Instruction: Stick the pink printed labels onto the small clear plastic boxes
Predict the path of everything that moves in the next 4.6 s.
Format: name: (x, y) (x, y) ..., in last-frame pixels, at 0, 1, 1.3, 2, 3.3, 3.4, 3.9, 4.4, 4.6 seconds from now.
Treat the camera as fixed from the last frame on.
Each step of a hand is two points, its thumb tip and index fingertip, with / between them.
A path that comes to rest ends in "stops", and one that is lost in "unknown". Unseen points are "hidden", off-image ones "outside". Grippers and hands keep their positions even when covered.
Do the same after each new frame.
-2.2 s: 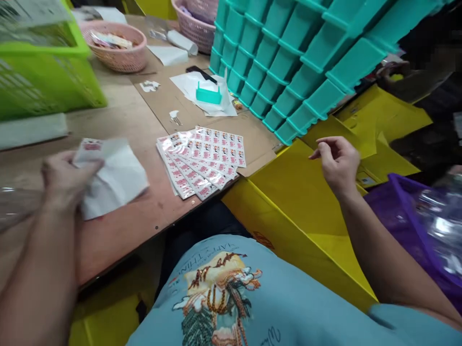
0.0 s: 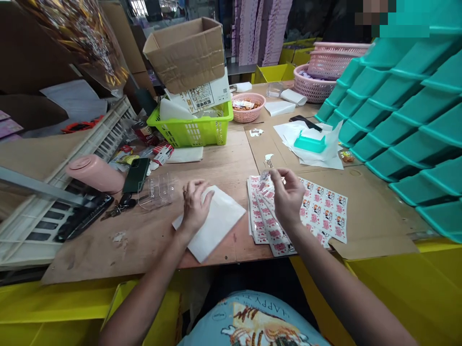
white label backing sheet: (212, 222) (200, 209) stops
pink printed label: (266, 177) (236, 207) (226, 169) (215, 145) (241, 217) stops
small clear plastic box: (154, 194) (154, 194) (158, 194) (200, 194) (239, 218) stops
left hand: (222, 192)/(220, 189) (238, 233)/(228, 192) (172, 202)/(166, 167) (187, 191)/(193, 187) (241, 225)/(240, 217) stops
right hand: (274, 171)/(271, 176) (244, 207)/(246, 207) (222, 203)/(232, 177) (216, 213)/(211, 160) (257, 220)/(259, 218) (257, 220)/(258, 219) (254, 222)/(257, 219) (251, 220)/(255, 220) (249, 218)/(253, 222)

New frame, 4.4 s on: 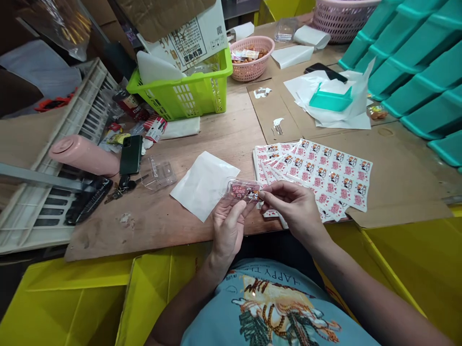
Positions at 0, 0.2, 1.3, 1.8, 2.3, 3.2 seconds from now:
small clear plastic box: (243, 191) (246, 192) (371, 220) hidden hidden hidden
left hand: (248, 201)/(246, 190) (248, 201)/(246, 189) (317, 202)/(336, 211) (446, 250)/(432, 249) (395, 203)/(406, 198) (332, 181)/(336, 156)
right hand: (260, 195)/(264, 195) (257, 193)/(262, 196) (339, 220)/(341, 194) (409, 258)/(395, 262) (417, 222)/(413, 223) (348, 171)/(357, 163)

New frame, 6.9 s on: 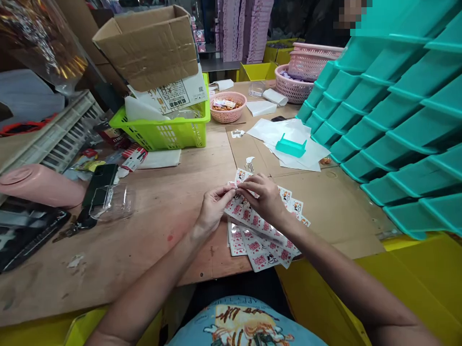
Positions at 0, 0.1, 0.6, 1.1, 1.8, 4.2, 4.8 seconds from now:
small clear plastic box: (115, 202) (115, 202) (115, 202) (115, 202) (115, 202) (125, 200) (134, 196)
small clear plastic box: (108, 203) (108, 203) (108, 203) (108, 203) (108, 203) (113, 204) (123, 201)
sheet of pink labels: (258, 210) (259, 212) (261, 220) (259, 222) (259, 219) (230, 221) (230, 221)
pink printed label: hidden hidden (239, 191) (238, 191) (246, 186) (244, 156) (168, 171)
left hand: (239, 192)/(238, 188) (239, 193)/(239, 190) (241, 195)/(238, 192) (239, 198)/(237, 194) (239, 199)/(238, 195) (141, 207)/(116, 182) (132, 204)/(121, 192)
right hand: (238, 189)/(236, 190) (239, 189)/(236, 192) (241, 192)/(239, 195) (241, 188)/(242, 194) (244, 183)/(244, 186) (246, 189)/(249, 166) (165, 218)/(172, 175)

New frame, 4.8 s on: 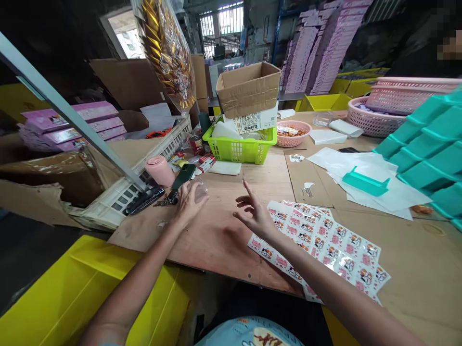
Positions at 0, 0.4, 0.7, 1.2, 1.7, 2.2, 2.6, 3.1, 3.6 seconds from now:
small clear plastic box: (198, 191) (224, 206) (265, 204) (277, 227) (291, 237) (290, 236) (290, 237) (291, 237) (299, 239)
small clear plastic box: (194, 192) (220, 202) (216, 200) (221, 197) stops
pink printed label: (244, 177) (235, 182) (284, 175) (292, 207) (291, 240) (288, 241) (288, 241) (290, 240) (292, 242)
left hand: (207, 195)/(202, 184) (214, 193)/(214, 203) (227, 200)/(224, 191) (277, 231)/(280, 224) (294, 247)/(292, 239) (292, 247)/(293, 238) (291, 248)/(293, 239) (280, 233)/(290, 234) (283, 233)/(291, 239)
right hand: (234, 212)/(246, 180) (220, 220)/(238, 184) (252, 206)/(278, 182) (326, 239)/(301, 216) (336, 275)/(303, 249) (326, 271)/(299, 249) (324, 269)/(300, 248) (320, 269)/(300, 247) (315, 264)/(299, 245)

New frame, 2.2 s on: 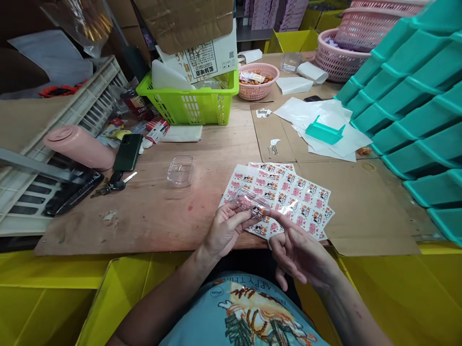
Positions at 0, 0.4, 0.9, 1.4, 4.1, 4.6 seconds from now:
left hand: (255, 212)/(257, 202) (255, 214)/(256, 203) (243, 200)/(253, 198) (245, 200)/(254, 203) (241, 204)/(231, 174) (238, 178)/(235, 174)
right hand: (287, 230)/(263, 212) (285, 227)/(263, 211) (282, 228)/(264, 209) (277, 226)/(263, 207) (374, 261)/(369, 267) (282, 176)/(287, 171)

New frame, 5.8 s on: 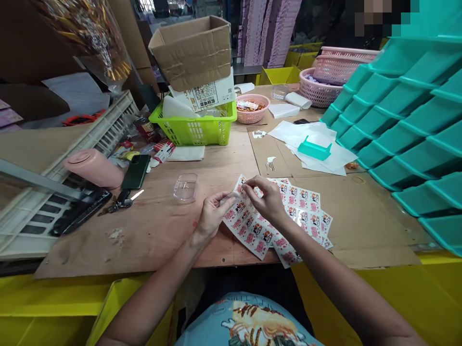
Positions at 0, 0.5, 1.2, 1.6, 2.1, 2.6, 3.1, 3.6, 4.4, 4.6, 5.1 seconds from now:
small clear plastic box: (186, 187) (186, 187) (186, 187) (186, 187) (186, 187) (186, 187) (186, 187) (186, 187) (197, 183) (221, 195) (241, 207)
sheet of pink labels: (249, 220) (252, 223) (255, 230) (256, 227) (254, 222) (247, 216) (228, 236) (225, 218) stops
pink printed label: hidden hidden hidden (244, 193) (242, 192) (235, 198) (256, 179) (245, 189) (246, 184) (244, 197) (244, 209)
left hand: (239, 199)/(239, 194) (240, 201)/(240, 198) (237, 203)/(237, 201) (236, 209)/(237, 205) (236, 210)/(237, 207) (233, 205)/(234, 204) (224, 201)/(227, 188) (239, 215)/(248, 193) (201, 174)/(202, 179) (223, 198)/(224, 190) (245, 215)/(243, 206)
right hand: (242, 186)/(241, 190) (241, 200)/(234, 197) (241, 200)/(237, 204) (250, 185)/(251, 185) (244, 185)/(249, 188) (238, 206)/(234, 205) (265, 177)/(265, 183) (254, 182)/(255, 186) (277, 212)/(263, 194) (276, 229)/(259, 207) (272, 237)/(258, 218)

